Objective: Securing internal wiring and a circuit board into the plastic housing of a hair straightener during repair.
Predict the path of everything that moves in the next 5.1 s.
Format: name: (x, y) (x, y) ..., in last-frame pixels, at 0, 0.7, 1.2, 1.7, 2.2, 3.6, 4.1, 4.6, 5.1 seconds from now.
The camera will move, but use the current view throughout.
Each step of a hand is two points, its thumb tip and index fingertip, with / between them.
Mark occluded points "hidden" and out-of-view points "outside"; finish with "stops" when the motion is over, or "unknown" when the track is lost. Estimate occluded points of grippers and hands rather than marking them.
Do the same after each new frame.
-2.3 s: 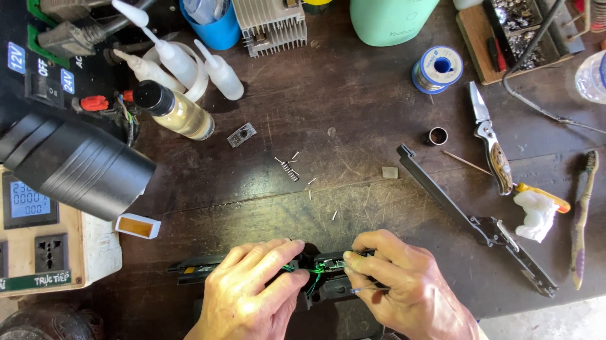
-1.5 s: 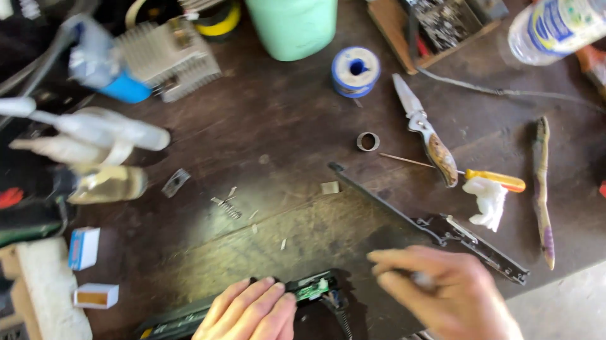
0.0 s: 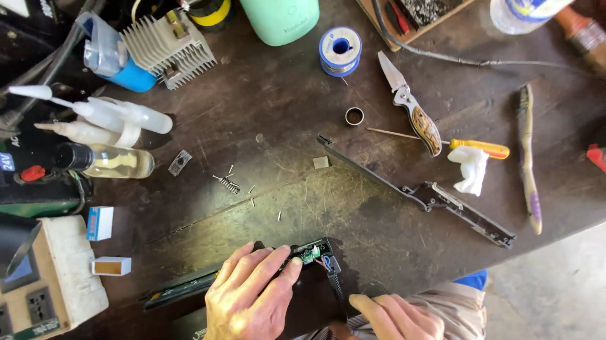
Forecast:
opened hair straightener body with circuit board and cord: (241, 276) (236, 276) (244, 273) (244, 266) (239, 268) (234, 267) (228, 269) (225, 274) (227, 267)
metal tweezers: hidden (380, 253) (364, 261) (359, 257) (349, 257) (341, 256) (348, 235) (345, 224) (432, 267)
left hand: (286, 269)/(297, 266) (280, 269)/(292, 268) (321, 259)/(297, 277) (315, 251)/(316, 248) (314, 256)/(308, 257) (310, 253)/(302, 259) (310, 255)/(302, 264) (305, 261)/(299, 260) (304, 254)/(301, 256)
right hand: (336, 306)/(356, 298) (364, 245)/(343, 238) (363, 246)/(341, 238) (366, 240)/(337, 237) (348, 240)/(332, 241) (340, 238)/(328, 237) (322, 243)/(335, 247) (323, 255)/(321, 221) (454, 273)/(440, 264)

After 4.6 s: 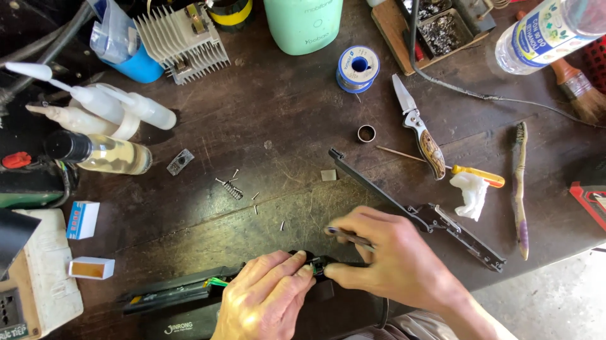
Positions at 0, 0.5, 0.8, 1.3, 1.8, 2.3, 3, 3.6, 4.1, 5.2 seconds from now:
opened hair straightener body with circuit board and cord: (227, 283) (229, 276) (227, 273) (225, 271) (222, 273) (223, 271) (219, 271) (220, 276) (222, 276) (228, 279)
metal tweezers: (352, 238) (428, 285) (451, 285) (385, 298) (378, 295) (371, 288) (361, 298) (371, 272) (375, 268) (337, 243)
right hand: (328, 268)/(329, 233) (448, 292)/(436, 283) (442, 291)/(436, 273) (369, 308)/(370, 293) (347, 275)/(347, 279) (341, 264)/(338, 268) (338, 271)/(337, 285) (338, 271)/(335, 273) (338, 278)/(335, 266) (333, 270)/(336, 271)

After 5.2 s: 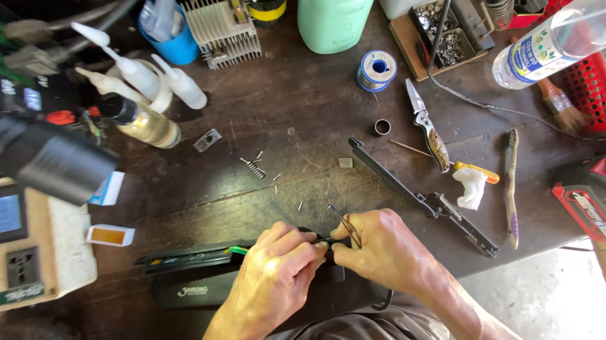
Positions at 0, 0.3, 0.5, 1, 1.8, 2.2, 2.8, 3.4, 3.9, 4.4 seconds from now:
left hand: (321, 251)/(322, 250) (231, 267)/(230, 248) (213, 259)/(226, 256) (214, 268)/(208, 258) (196, 264)/(198, 247) (202, 253)/(206, 241) (207, 250)/(206, 246) (211, 254)/(205, 254) (210, 261)/(207, 252) (199, 266)/(196, 257)
right hand: (342, 251)/(344, 253) (341, 249)/(339, 247) (343, 249)/(339, 251) (342, 252)/(336, 244) (342, 252)/(341, 252) (340, 252)/(351, 252) (342, 250)/(335, 244) (343, 246)/(336, 242) (346, 244)/(339, 231) (345, 248)/(344, 231)

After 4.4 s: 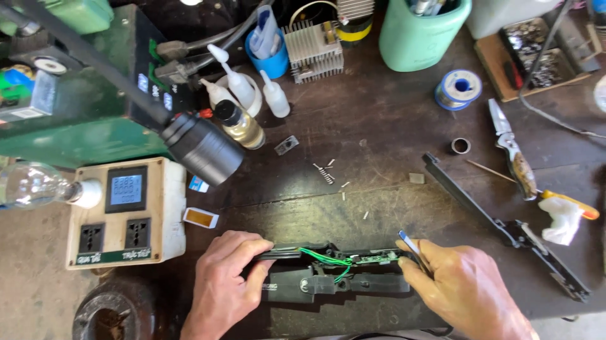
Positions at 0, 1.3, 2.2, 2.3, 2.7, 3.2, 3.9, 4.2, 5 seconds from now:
metal tweezers: (416, 253) (467, 248) (455, 252) stops
left hand: (272, 256)/(271, 247) (277, 254)/(272, 247) (267, 258)/(267, 250) (269, 262)/(267, 251) (264, 261)/(282, 243) (265, 274)/(324, 265) (303, 293)/(325, 265) (280, 272)/(325, 267) (281, 276)/(323, 268)
right hand: (407, 265)/(407, 248) (454, 246)/(461, 230) (361, 282)/(357, 273) (358, 275)/(352, 269) (359, 276)/(345, 270) (360, 263)/(346, 267) (349, 271)/(345, 267) (342, 273)/(345, 269) (345, 272)/(345, 270)

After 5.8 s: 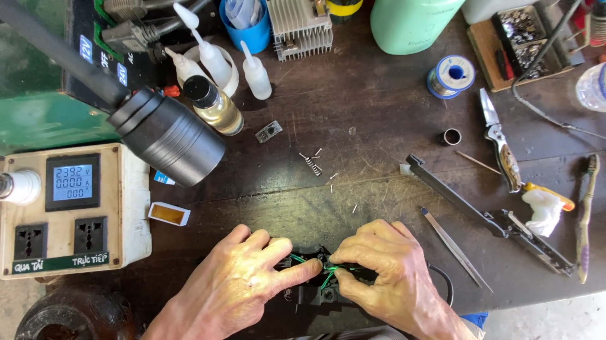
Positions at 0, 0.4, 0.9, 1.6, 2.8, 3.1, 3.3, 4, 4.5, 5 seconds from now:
black straightener arm with Jinrong logo: (301, 295) (301, 295) (301, 295) (301, 297) (296, 294) (296, 294) (296, 294) (289, 291) stops
left hand: (263, 271)/(316, 267) (262, 274)/(320, 269) (263, 270)/(318, 270) (277, 273)/(319, 272) (274, 271)/(314, 269) (294, 302)/(292, 261) (294, 325)/(277, 301) (269, 292)/(270, 282) (265, 295)/(268, 282) (279, 298)/(275, 289)
right hand: (337, 266)/(333, 264) (377, 284)/(377, 249) (342, 316)/(354, 295) (353, 302)/(356, 282) (331, 272)/(339, 280) (331, 273)/(339, 280) (333, 273)/(343, 284) stops

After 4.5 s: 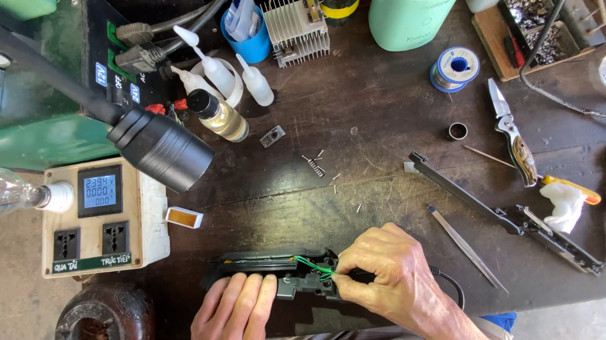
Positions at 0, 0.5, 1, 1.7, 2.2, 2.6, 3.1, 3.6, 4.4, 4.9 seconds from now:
black straightener arm with Jinrong logo: (288, 286) (288, 288) (287, 290) (285, 289) (283, 291) (283, 290) (287, 296) (291, 297) (294, 295) (298, 295)
left hand: (267, 292)/(271, 279) (280, 295)/(277, 286) (290, 320)/(275, 292) (275, 295)/(275, 284) (264, 307)/(256, 285) (262, 303)/(256, 281) (253, 302)/(252, 310) (254, 306)/(268, 303) (294, 335)/(268, 290) (296, 308)/(289, 273)

